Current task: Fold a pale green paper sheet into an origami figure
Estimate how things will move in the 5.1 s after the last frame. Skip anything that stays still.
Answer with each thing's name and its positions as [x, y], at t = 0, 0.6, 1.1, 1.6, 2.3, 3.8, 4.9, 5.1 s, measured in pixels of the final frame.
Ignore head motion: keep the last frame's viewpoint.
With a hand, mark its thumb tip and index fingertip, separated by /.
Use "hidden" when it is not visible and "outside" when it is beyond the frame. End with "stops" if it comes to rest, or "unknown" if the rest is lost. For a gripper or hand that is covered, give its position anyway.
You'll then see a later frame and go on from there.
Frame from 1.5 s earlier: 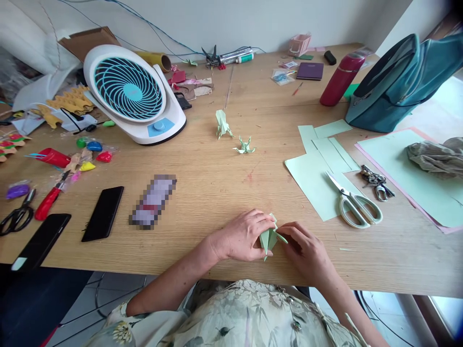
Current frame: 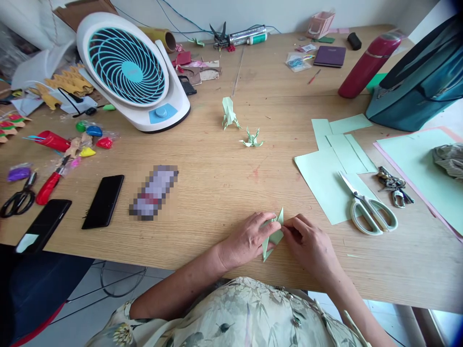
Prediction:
left hand: [273, 243]/[280, 230] [273, 250]/[281, 236] [272, 250]/[279, 238] [272, 259]/[278, 236] [276, 263]/[277, 236] [264, 226]/[264, 229] [264, 228]/[266, 227] [260, 252]/[270, 233]
right hand: [284, 228]/[286, 235] [281, 226]/[284, 230] [294, 251]/[280, 238] [292, 254]/[278, 242] [284, 233]/[276, 215] [277, 250]/[270, 243] [276, 249]/[265, 234] [276, 249]/[264, 235]

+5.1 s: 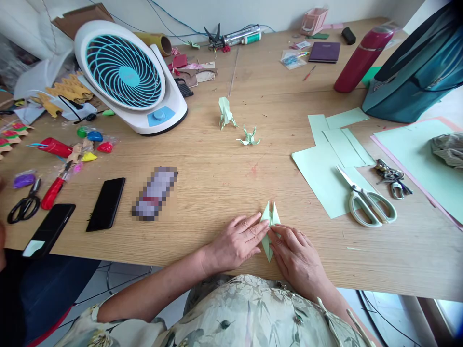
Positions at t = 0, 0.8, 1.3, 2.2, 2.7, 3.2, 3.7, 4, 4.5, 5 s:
left hand: [261, 248]/[270, 228] [260, 267]/[268, 228] [260, 269]/[269, 227] [265, 261]/[276, 220] [264, 243]/[277, 219] [272, 244]/[278, 216] [268, 240]/[279, 217] [268, 238]/[279, 217] [274, 239]/[283, 213] [269, 222]/[276, 195]
right hand: [276, 244]/[264, 231] [279, 245]/[268, 228] [279, 245]/[270, 229] [278, 246]/[268, 225] [279, 256]/[265, 241] [266, 283]/[264, 249] [266, 287]/[263, 256] [290, 279]/[282, 257] [294, 248]/[287, 235] [281, 226]/[283, 228]

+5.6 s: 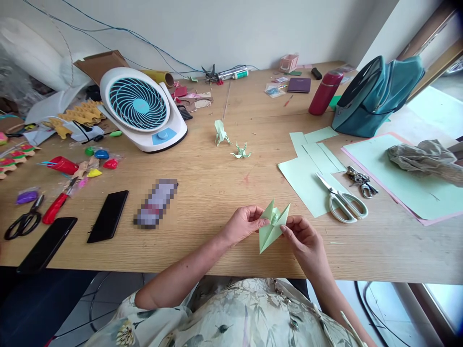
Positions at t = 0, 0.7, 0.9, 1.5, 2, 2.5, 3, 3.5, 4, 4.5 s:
left hand: [274, 221]/[268, 219] [278, 225]/[267, 228] [278, 226]/[266, 229] [279, 225]/[268, 234] [270, 223]/[277, 218] [270, 233]/[274, 239] [262, 238]/[270, 239] [260, 243]/[267, 238] [254, 254]/[262, 237] [265, 242]/[267, 240]
right hand: [282, 226]/[283, 224] [278, 226]/[277, 230] [276, 225]/[280, 233] [282, 222]/[284, 231] [288, 221]/[288, 228] [291, 232]/[291, 225] [277, 239]/[270, 237] [279, 242]/[268, 241] stops

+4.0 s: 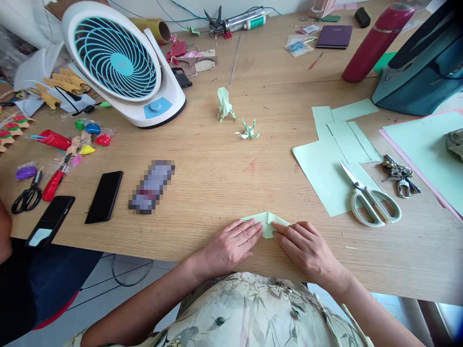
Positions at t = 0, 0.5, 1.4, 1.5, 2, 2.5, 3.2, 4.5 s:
left hand: [254, 251]/[264, 234] [268, 240]/[269, 237] [267, 235]/[267, 234] [266, 233]/[266, 234] [269, 231]/[267, 233] [267, 227]/[266, 233] stops
right hand: [284, 242]/[274, 238] [284, 240]/[275, 240] [283, 234]/[278, 239] [284, 234]/[278, 238] [290, 237]/[283, 239] [286, 230]/[285, 235] [286, 229]/[286, 234] [294, 233]/[293, 231]

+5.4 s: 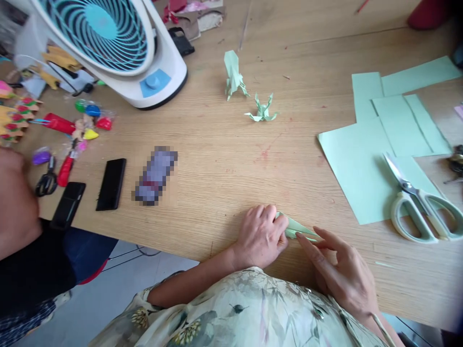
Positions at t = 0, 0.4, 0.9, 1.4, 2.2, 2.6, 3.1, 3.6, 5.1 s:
pale green folded origami paper: [291, 227] [289, 226] [283, 224] [280, 221] stops
left hand: [279, 229]/[277, 228] [280, 229]/[277, 227] [272, 224]/[274, 225] [282, 274]/[290, 237] [291, 284]/[293, 235] [294, 285]/[295, 235] [295, 284]/[294, 234] [295, 281]/[294, 232] [288, 286]/[291, 233]
right hand: [312, 254]/[298, 239] [315, 255]/[290, 239] [316, 254]/[291, 237] [316, 255]/[289, 235] [315, 261]/[299, 237] [319, 261]/[308, 240] [320, 262]/[311, 240] [320, 260]/[314, 238] [303, 248]/[289, 224]

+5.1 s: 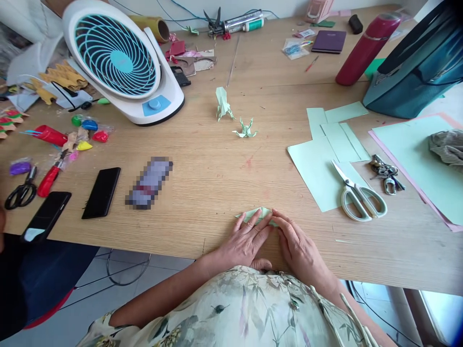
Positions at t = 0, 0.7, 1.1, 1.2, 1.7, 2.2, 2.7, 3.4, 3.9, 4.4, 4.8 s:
pale green folded origami paper: [262, 215] [260, 215] [261, 215] [260, 215] [260, 216] [261, 214] [262, 216] [265, 220] [263, 213] [274, 216] [272, 212]
left hand: [274, 271]/[274, 226] [259, 258]/[261, 225] [257, 263]/[260, 226] [256, 262]/[257, 225] [250, 260]/[252, 223] [266, 271]/[263, 226] [269, 269]/[266, 226] [265, 265]/[268, 227] [263, 242]/[262, 216] [266, 230]/[271, 212] [257, 216]/[268, 208]
right hand: [283, 235]/[270, 214] [280, 239]/[264, 220] [277, 239]/[263, 222] [277, 239]/[263, 222] [278, 239]/[262, 223] [277, 242]/[264, 225] [281, 245]/[267, 227] [293, 236]/[285, 220] [269, 247]/[258, 232] [279, 241]/[267, 235] [285, 224]/[275, 221]

